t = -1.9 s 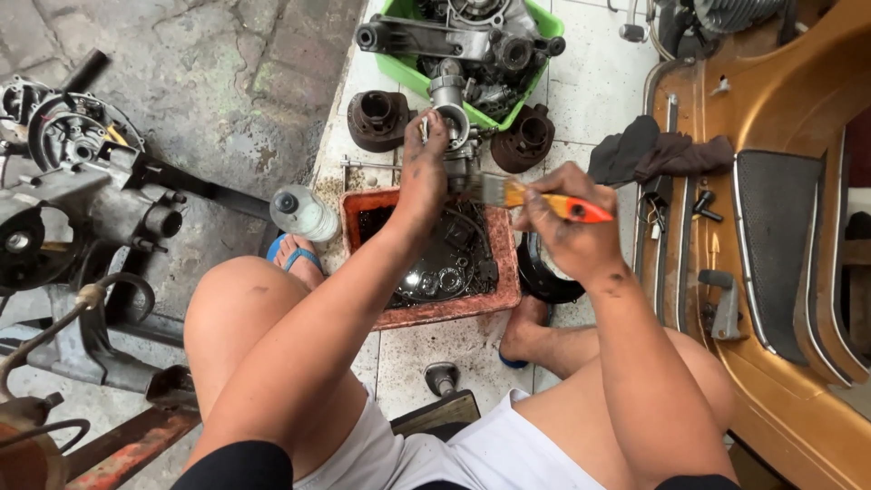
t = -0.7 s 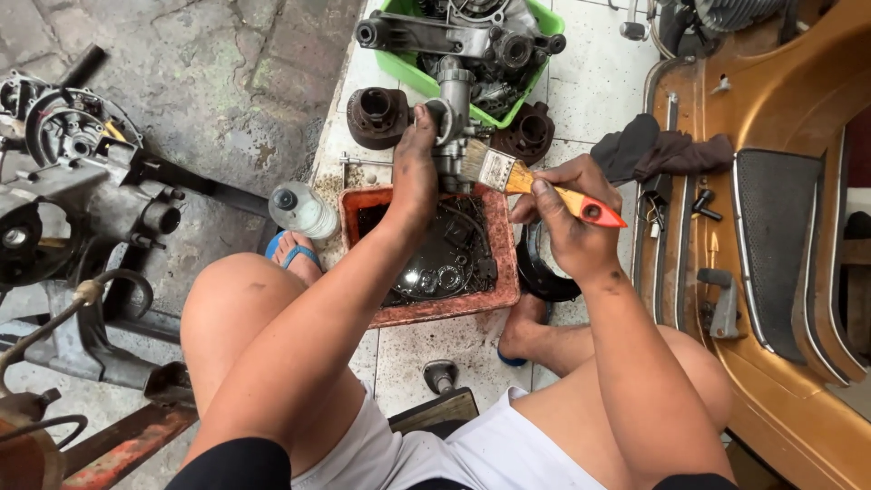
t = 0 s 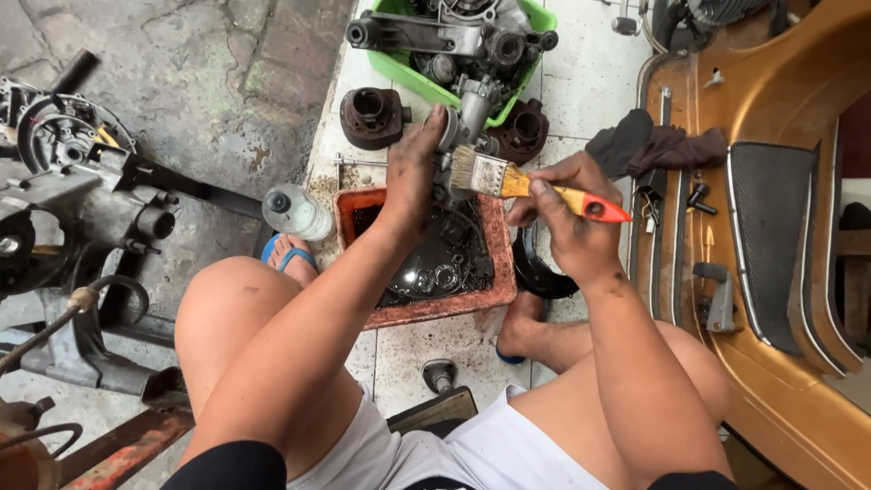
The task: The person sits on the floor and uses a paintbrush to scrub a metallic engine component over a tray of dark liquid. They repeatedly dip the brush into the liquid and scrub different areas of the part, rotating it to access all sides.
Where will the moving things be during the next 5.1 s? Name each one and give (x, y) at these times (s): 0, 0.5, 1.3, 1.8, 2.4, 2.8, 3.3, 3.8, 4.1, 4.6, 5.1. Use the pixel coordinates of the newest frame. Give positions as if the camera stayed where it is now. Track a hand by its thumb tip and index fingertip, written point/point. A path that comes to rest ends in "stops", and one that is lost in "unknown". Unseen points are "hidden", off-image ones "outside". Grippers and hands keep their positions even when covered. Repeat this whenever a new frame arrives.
silver metal carburetor: (463, 139) (468, 148) (473, 150) (477, 161) (480, 153) (472, 154) (471, 150) (469, 148) (467, 146) (453, 138) (458, 140)
paintbrush with orange and red handle: (539, 189) (587, 196) (567, 189) (558, 175) (579, 163) (572, 183) (569, 186) (554, 220) (532, 224) stops
left hand: (454, 100)/(455, 119) (443, 114)/(447, 114) (490, 143)/(480, 141) (490, 155)/(486, 175) (497, 135)/(496, 166) (480, 127)/(478, 158) (462, 132)/(460, 149) (470, 116)/(465, 127) (470, 126)/(470, 135) (437, 115)/(447, 131) (470, 118)/(472, 134)
right hand: (535, 186)/(529, 184) (578, 183)/(575, 184) (558, 177)/(562, 182) (553, 175)/(555, 177) (575, 161)/(576, 160) (559, 175)/(561, 180) (555, 180)/(560, 181) (532, 213)/(531, 218) (515, 229)/(514, 215) (523, 227)/(521, 223) (518, 228)/(517, 223)

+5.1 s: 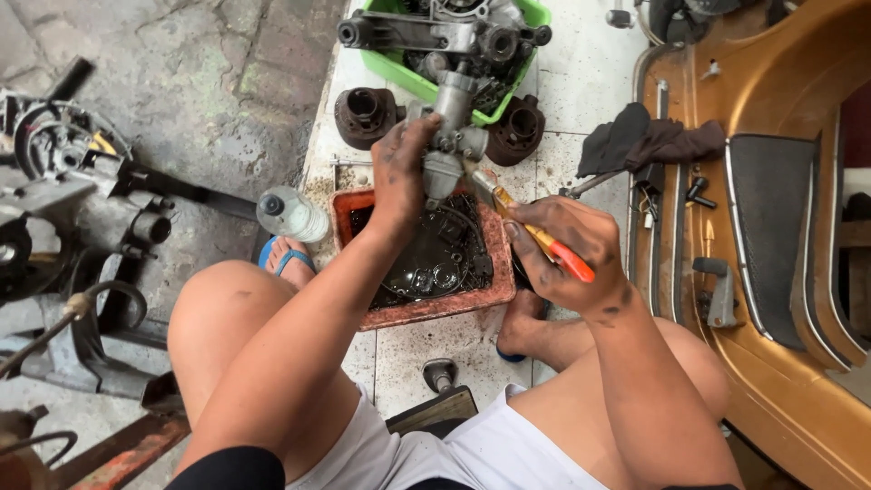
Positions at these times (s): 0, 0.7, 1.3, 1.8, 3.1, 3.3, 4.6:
silver metal carburetor: (448, 136) (433, 126) (435, 124) (431, 122) (426, 122) (436, 125) (436, 126)
paintbrush with orange and red handle: (528, 225) (497, 229) (483, 224) (496, 217) (499, 234) (544, 207) (501, 243)
left hand: (458, 113)/(463, 130) (428, 116)/(420, 125) (447, 120)/(432, 122) (434, 116)/(415, 113) (421, 116)/(397, 119) (423, 118)/(432, 125) (413, 119)/(427, 138)
right hand: (509, 225)/(508, 220) (491, 253)/(485, 232) (483, 246)/(460, 233) (504, 233)/(479, 218) (503, 241)/(486, 227) (549, 207)/(530, 203) (501, 240)/(491, 243)

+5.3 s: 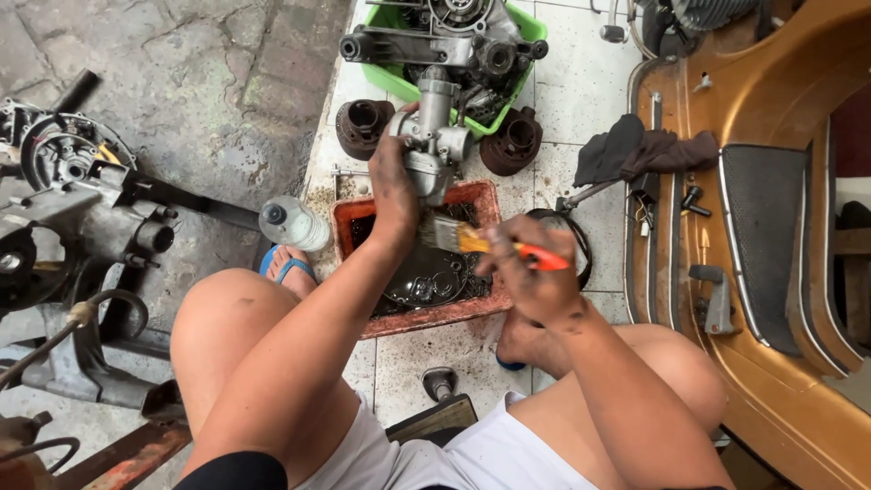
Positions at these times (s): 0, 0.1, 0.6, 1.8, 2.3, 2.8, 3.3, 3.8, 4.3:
silver metal carburetor: (433, 140) (438, 140) (439, 144) (438, 145) (445, 146) stops
paintbrush with orange and red handle: (493, 244) (505, 231) (525, 231) (518, 220) (536, 206) (542, 198) (555, 184) (547, 190) (545, 177)
left hand: (408, 134)/(421, 101) (417, 132)/(434, 96) (423, 132)/(441, 144) (415, 134)/(433, 138) (418, 132)/(435, 144) (416, 124)/(426, 148) (453, 150)/(412, 141) (454, 126)/(415, 148) (457, 124)/(455, 139)
right hand: (498, 231)/(486, 245) (506, 223)/(492, 238) (520, 222)/(517, 236) (514, 217)/(508, 223) (534, 196)/(526, 206) (539, 189)/(525, 190) (565, 174)/(547, 175) (546, 184)/(532, 186) (557, 174)/(538, 168)

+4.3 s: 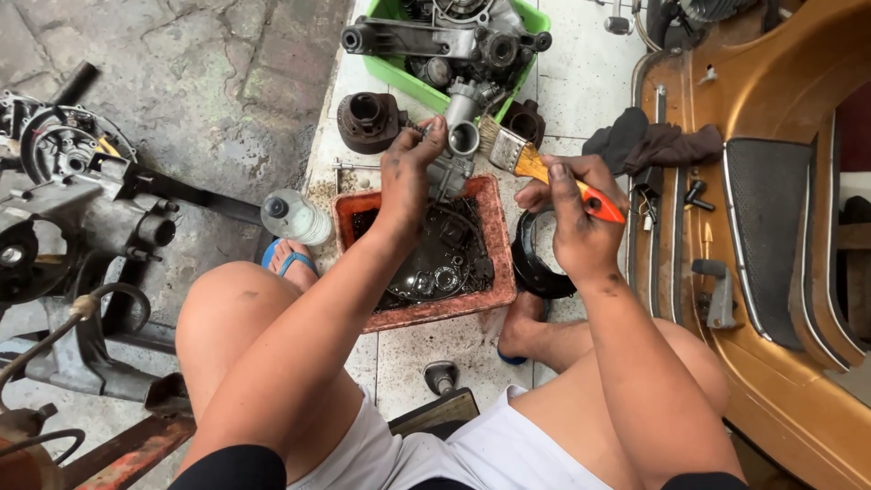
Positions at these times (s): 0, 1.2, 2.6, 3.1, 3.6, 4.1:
silver metal carburetor: (455, 142) (466, 153) (478, 162) (471, 157) (456, 144) (458, 148)
paintbrush with orange and red handle: (548, 171) (552, 171) (559, 170) (569, 166) (539, 193) (550, 189)
left hand: (460, 118)/(457, 134) (470, 145)/(448, 110) (497, 200)/(476, 113) (486, 165)/(453, 118) (449, 120)/(432, 142) (457, 136)/(459, 153)
right hand: (561, 168)/(542, 163) (539, 172)/(541, 168) (550, 166)/(549, 173) (561, 161)/(558, 164) (532, 188)/(525, 188) (548, 182)/(535, 183)

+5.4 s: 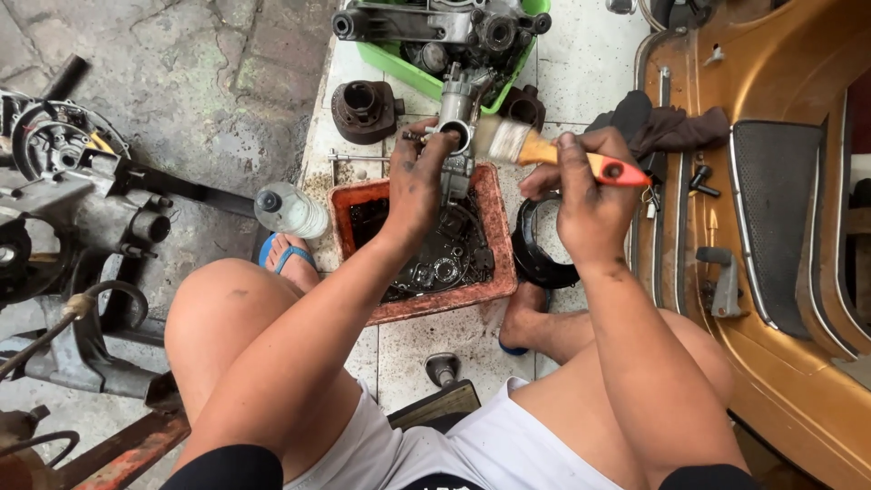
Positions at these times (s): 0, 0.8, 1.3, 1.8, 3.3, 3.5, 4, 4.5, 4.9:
paintbrush with orange and red handle: (561, 155) (554, 159) (553, 161) (542, 187) (537, 188) (532, 188) (526, 184) (526, 171) (560, 191)
left hand: (455, 135)/(438, 125) (463, 137)/(425, 110) (465, 138)/(424, 115) (428, 126)/(440, 133) (454, 143)/(456, 133) (452, 143)/(455, 129) (442, 153)/(439, 130) (448, 153)/(445, 130) (430, 144)/(447, 146)
right hand: (569, 141)/(557, 149) (544, 149)/(552, 156) (544, 147)/(553, 153) (518, 184)/(528, 186) (523, 195)/(518, 185) (512, 198)/(507, 193) (507, 181)/(498, 175) (510, 175)/(503, 154) (534, 196)/(533, 183)

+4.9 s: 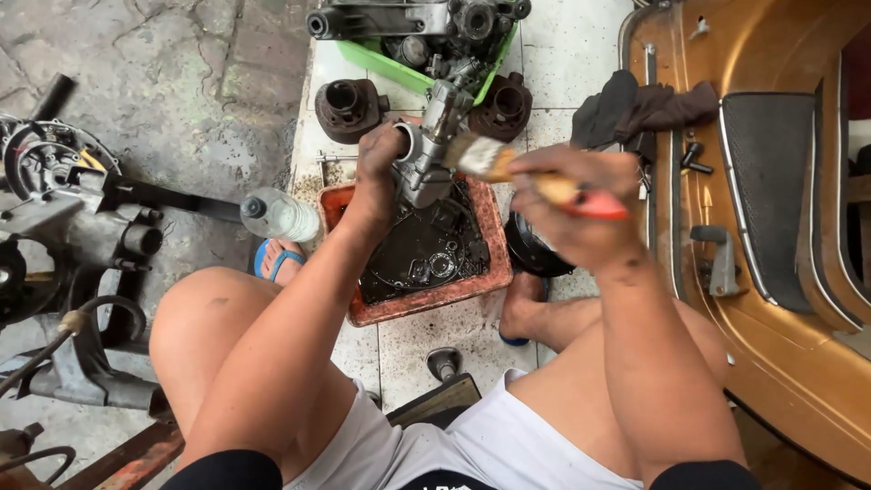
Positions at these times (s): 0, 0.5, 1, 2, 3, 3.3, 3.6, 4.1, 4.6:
silver metal carburetor: (431, 143) (428, 143) (425, 145) (418, 135) (392, 119) (391, 119) (400, 117) stops
paintbrush with orange and red handle: (535, 178) (518, 168) (501, 160) (483, 171) (473, 187) (476, 181) (471, 189) (473, 188) (468, 195)
left hand: (406, 139)/(424, 140) (404, 127)/(430, 133) (397, 120)/(432, 136) (395, 119)/(426, 133) (392, 105)/(385, 119) (390, 96)/(384, 122) (395, 103)/(363, 140) (410, 123)/(352, 146) (435, 128)/(389, 129)
right hand: (509, 185)/(507, 172) (504, 173)/(493, 165) (494, 171)/(480, 162) (474, 182)/(458, 173) (468, 192)/(453, 191) (470, 189)/(453, 184) (466, 196)/(451, 193) (467, 198)/(451, 192) (457, 201)/(448, 195)

